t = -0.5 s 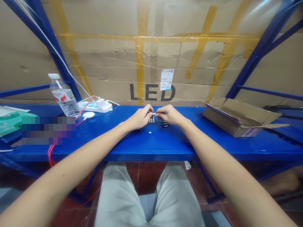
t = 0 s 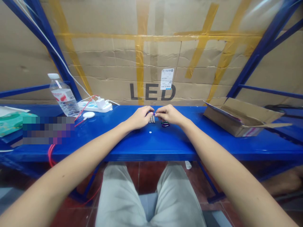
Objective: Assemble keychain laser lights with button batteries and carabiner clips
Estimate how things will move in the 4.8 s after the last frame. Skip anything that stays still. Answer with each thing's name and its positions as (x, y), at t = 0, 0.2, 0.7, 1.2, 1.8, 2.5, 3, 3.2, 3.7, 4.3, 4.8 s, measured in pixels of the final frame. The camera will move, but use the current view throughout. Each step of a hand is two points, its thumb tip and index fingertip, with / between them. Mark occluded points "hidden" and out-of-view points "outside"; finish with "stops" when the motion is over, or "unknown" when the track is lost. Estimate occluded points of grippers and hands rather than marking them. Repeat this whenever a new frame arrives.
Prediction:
purple keychain laser light: (153, 113) (153, 115) (153, 114) (153, 114) (154, 115) (155, 115) (146, 103) (138, 102) (140, 107) (140, 108) (140, 109)
left hand: (153, 113)/(155, 113) (152, 114)/(153, 116) (153, 113)/(153, 115) (154, 114)/(155, 113) (156, 116)/(155, 117) (155, 115)/(155, 118) (148, 105)/(149, 102) (138, 102)/(141, 99) (142, 104)/(142, 102) stops
right hand: (155, 115)/(158, 119) (155, 115)/(157, 119) (155, 115)/(159, 119) (155, 115)/(159, 120) (155, 117)/(161, 119) (156, 116)/(161, 118) (159, 102)/(159, 110) (166, 104)/(165, 108) (175, 112)/(173, 112) (166, 121)/(165, 122) (163, 125)/(162, 126)

